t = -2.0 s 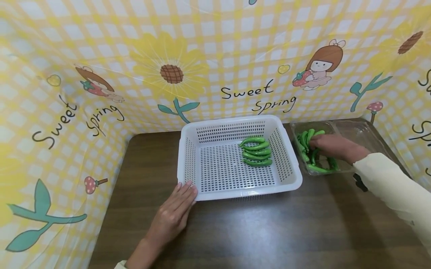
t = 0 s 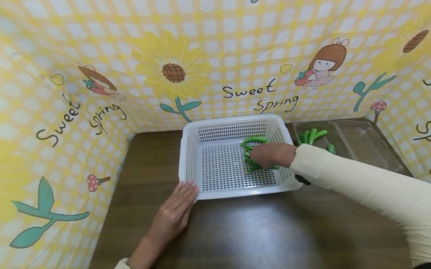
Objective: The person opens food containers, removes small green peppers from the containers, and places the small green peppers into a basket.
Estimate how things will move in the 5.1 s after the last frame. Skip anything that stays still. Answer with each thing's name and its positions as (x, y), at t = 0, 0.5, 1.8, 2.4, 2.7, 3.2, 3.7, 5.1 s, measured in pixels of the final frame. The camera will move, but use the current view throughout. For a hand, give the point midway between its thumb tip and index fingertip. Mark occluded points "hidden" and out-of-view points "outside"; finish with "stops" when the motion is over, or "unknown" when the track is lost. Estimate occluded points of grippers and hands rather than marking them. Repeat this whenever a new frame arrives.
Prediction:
small green pepper: hidden hidden hidden (313, 130) (306, 116) (250, 116) (227, 138) (232, 141)
right hand: (254, 165) (256, 167) (302, 138) (308, 130) (304, 117) (248, 116) (222, 135) (317, 132)

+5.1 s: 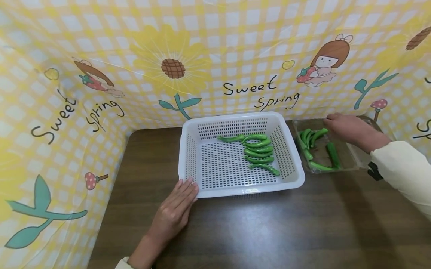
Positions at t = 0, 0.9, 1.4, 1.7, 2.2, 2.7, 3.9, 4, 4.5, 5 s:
small green pepper: (318, 134) (315, 137) (312, 121) (303, 111) (271, 111) (242, 123) (233, 147) stops
right hand: (318, 130) (307, 135) (308, 123) (299, 116) (267, 115) (238, 125) (230, 135) (240, 127) (301, 128) (302, 141)

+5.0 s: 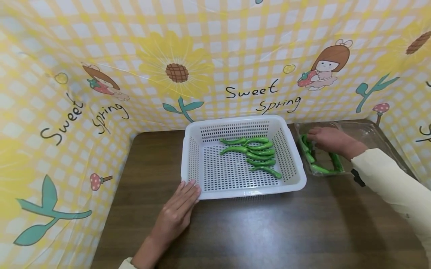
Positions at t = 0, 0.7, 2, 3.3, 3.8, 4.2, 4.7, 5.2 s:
small green pepper: (312, 140) (318, 135) (231, 142) (234, 154) stops
small green pepper: hidden (307, 137) (307, 137) (307, 137) (307, 137) (307, 141) (312, 136) (299, 119)
right hand: (304, 143) (311, 137) (229, 142) (247, 128) (301, 131) (296, 140) (304, 133) (291, 122)

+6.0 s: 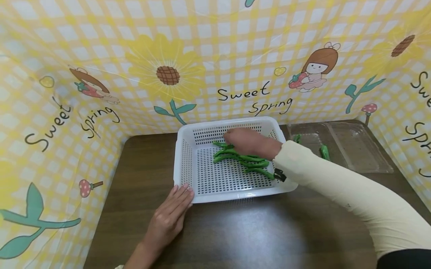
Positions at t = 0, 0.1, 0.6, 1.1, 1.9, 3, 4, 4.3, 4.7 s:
small green pepper: (229, 146) (226, 152) (220, 161) (229, 161) stops
small green pepper: (303, 156) (303, 156) (303, 156) (303, 156) (303, 156) (295, 126) (226, 152) (222, 164) (222, 167)
right hand: (224, 147) (221, 151) (216, 159) (236, 134) (295, 147) (289, 129) (222, 151) (219, 164) (218, 165)

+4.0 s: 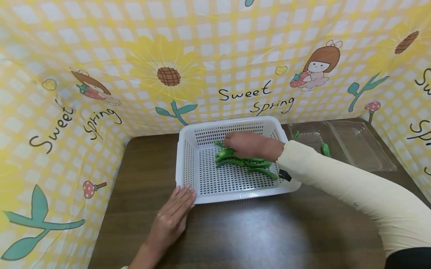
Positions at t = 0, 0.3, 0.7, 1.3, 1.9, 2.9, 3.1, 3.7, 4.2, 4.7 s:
small green pepper: (228, 152) (224, 164) (224, 167) (230, 166) stops
small green pepper: (297, 146) (297, 146) (297, 146) (297, 146) (298, 147) (304, 126) (291, 114) (239, 145) (233, 164) (225, 171)
right hand: (223, 151) (221, 164) (220, 166) (276, 130) (288, 146) (297, 126) (284, 119) (236, 141) (229, 162) (223, 170)

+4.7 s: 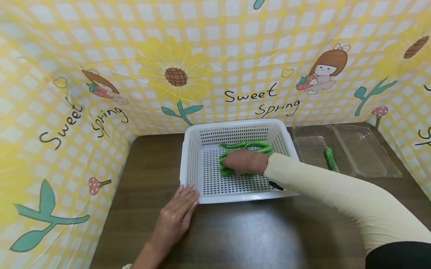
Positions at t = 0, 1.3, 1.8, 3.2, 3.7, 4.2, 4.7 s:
small green pepper: (330, 158) (330, 158) (320, 159) (256, 157) (253, 175) (258, 178) (267, 182)
right hand: (227, 171) (315, 155) (309, 155) (253, 160) (252, 176) (257, 180) (265, 152)

